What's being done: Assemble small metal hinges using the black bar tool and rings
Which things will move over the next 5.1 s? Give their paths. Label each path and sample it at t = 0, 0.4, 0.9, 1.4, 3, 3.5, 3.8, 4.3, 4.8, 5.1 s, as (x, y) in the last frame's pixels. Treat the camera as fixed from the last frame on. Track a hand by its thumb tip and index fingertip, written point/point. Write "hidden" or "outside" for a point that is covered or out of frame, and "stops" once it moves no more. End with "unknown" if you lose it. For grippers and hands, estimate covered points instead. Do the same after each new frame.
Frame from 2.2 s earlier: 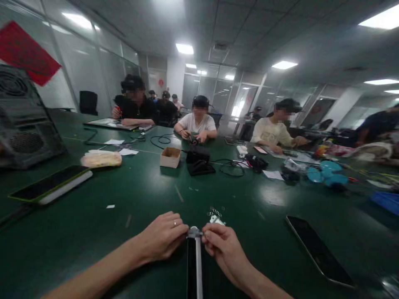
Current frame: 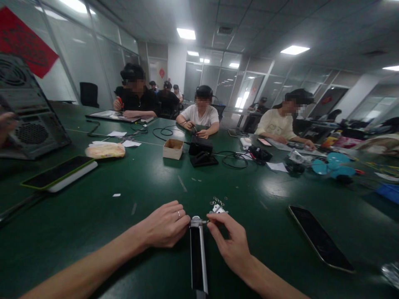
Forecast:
black and silver hinged bar: (198, 256) (201, 255) (198, 259) (191, 263) (191, 262) (196, 253) (203, 251) (207, 251) (209, 247) (196, 245)
left hand: (189, 222)/(185, 227) (190, 222)/(187, 227) (189, 223)/(186, 230) (188, 227)/(186, 232) (186, 250)/(186, 251) (187, 224)/(186, 231) (188, 225)/(185, 233) (190, 227)/(185, 234) (197, 220)/(191, 229) (196, 210)/(192, 221)
right hand: (208, 225)/(204, 221) (209, 222)/(205, 220) (208, 225)/(207, 226) (206, 234)/(204, 234) (207, 280)/(205, 285) (206, 225)/(204, 227) (207, 219)/(206, 219) (209, 217)/(207, 218) (215, 213)/(213, 214) (213, 216)/(211, 216)

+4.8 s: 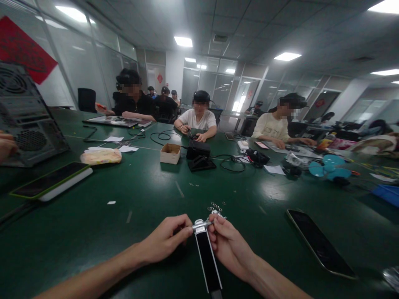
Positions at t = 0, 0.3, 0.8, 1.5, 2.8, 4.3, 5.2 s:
black and silver hinged bar: (206, 257) (193, 256) (181, 257) (178, 261) (186, 259) (182, 260) (185, 259)
left hand: (194, 228)/(189, 238) (193, 218)/(189, 230) (191, 212)/(188, 226) (194, 217)/(189, 230) (191, 219)/(190, 230) (182, 224)/(183, 229) (182, 226)/(184, 229)
right hand: (213, 220)/(210, 221) (210, 224)/(209, 223) (205, 228)/(205, 230) (207, 239)/(209, 241) (205, 231)/(201, 229) (199, 234)/(199, 232) (200, 232)/(198, 231)

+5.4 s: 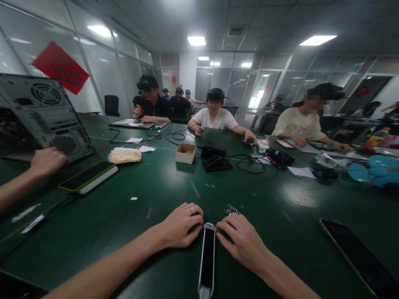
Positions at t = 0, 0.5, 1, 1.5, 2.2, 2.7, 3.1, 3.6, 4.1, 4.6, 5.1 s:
small metal hinge plate with holes: hidden (232, 226) (233, 224) (244, 212) (257, 218) (258, 219) stops
small metal hinge plate with holes: hidden hidden hidden (236, 221) (236, 221) (235, 222) (252, 212) (268, 210) (272, 219) (270, 218) (268, 218)
right hand: (219, 231)/(217, 231) (233, 223)/(230, 220) (236, 224)/(232, 223) (251, 211)/(245, 207) (255, 220)/(243, 206) (244, 228)/(227, 212) (257, 209)/(251, 213) (272, 202)/(267, 206) (274, 212)/(268, 217) (265, 209)/(265, 207) (262, 205)/(262, 206)

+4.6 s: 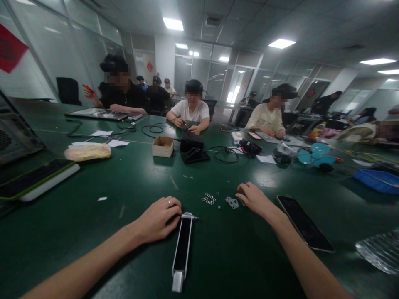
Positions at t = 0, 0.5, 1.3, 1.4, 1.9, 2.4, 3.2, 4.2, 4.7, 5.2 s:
left hand: (178, 216)/(182, 218) (177, 217)/(181, 218) (180, 216)/(180, 218) (180, 216)/(180, 218) (180, 220)/(182, 216) (178, 221)/(180, 217) (178, 221)/(181, 216) (178, 224)/(183, 216) (177, 222)/(184, 213) (187, 225)/(193, 226)
right hand: (237, 194)/(237, 192) (234, 190)/(234, 191) (214, 198)/(213, 199) (214, 199)/(213, 200) (215, 201)/(217, 203) (218, 204)/(218, 205) (220, 204)/(220, 205) (218, 204)/(220, 206) (213, 204)/(209, 207) (195, 219)/(194, 222)

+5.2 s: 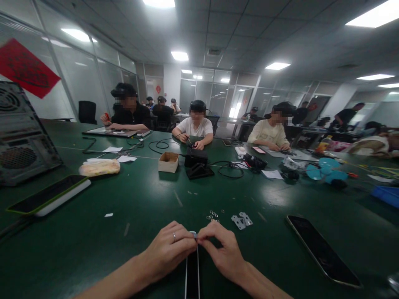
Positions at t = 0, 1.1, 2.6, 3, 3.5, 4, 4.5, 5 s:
left hand: (193, 246)/(198, 247) (180, 237)/(184, 235) (179, 240)/(182, 238) (181, 240)/(183, 237) (179, 235)/(182, 235) (179, 235)/(182, 235) (179, 235)/(183, 235) (183, 233)/(188, 232)
right hand: (201, 239)/(200, 243) (208, 239)/(202, 240) (207, 238)/(205, 242) (207, 236)/(206, 239) (221, 220)/(216, 219) (221, 222)/(218, 222) (221, 225)/(220, 228) (207, 236)/(201, 236)

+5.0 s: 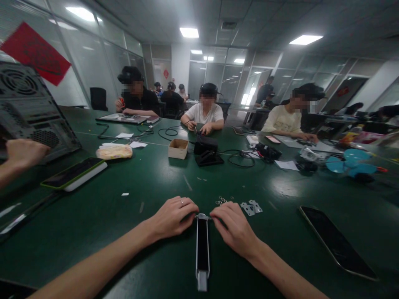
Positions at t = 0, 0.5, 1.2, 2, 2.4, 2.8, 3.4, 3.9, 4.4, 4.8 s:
small metal ring washer: (211, 217) (239, 217) (239, 217) (239, 217) (239, 217) (239, 217) (239, 217) (239, 217) (239, 217) hidden
left hand: (193, 214)/(198, 213) (202, 224)/(204, 224) (203, 227)/(205, 226) (203, 225)/(200, 227) (201, 224)/(200, 229) (201, 221)/(204, 224) (200, 221)/(206, 224) (199, 222)/(205, 224) (201, 226)/(206, 227) (202, 225)/(209, 224)
right hand: (216, 217)/(210, 218) (211, 229)/(204, 229) (211, 230)/(206, 232) (211, 229)/(205, 231) (210, 228)/(205, 229) (210, 226)/(206, 228) (209, 225)/(206, 226) (210, 226)/(205, 229) (210, 225)/(207, 227) (211, 222)/(209, 223)

